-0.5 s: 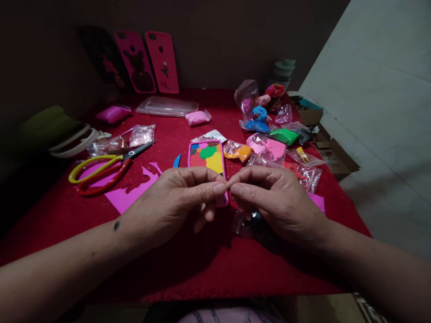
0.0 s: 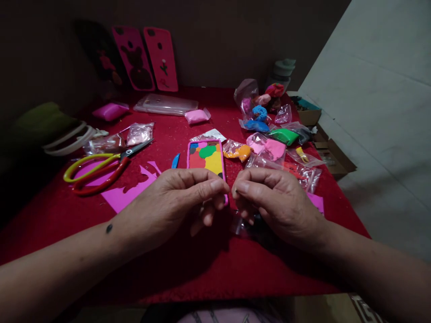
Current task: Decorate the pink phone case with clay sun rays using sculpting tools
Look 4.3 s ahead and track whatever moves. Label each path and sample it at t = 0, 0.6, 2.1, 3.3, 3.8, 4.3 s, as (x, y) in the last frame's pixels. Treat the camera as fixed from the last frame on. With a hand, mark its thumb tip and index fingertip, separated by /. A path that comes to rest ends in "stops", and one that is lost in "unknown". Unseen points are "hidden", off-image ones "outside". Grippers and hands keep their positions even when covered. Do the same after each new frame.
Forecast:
tiny piece of black clay: (235, 190) (234, 188) hidden (234, 181) stops
left hand: (225, 183)/(226, 202) (214, 180)/(212, 200) (225, 320)/outside unknown
right hand: (231, 182)/(236, 201) (233, 181)/(237, 196) (230, 186)/(233, 182) (235, 173)/(235, 188) (231, 185)/(232, 181) (234, 172)/(233, 191)

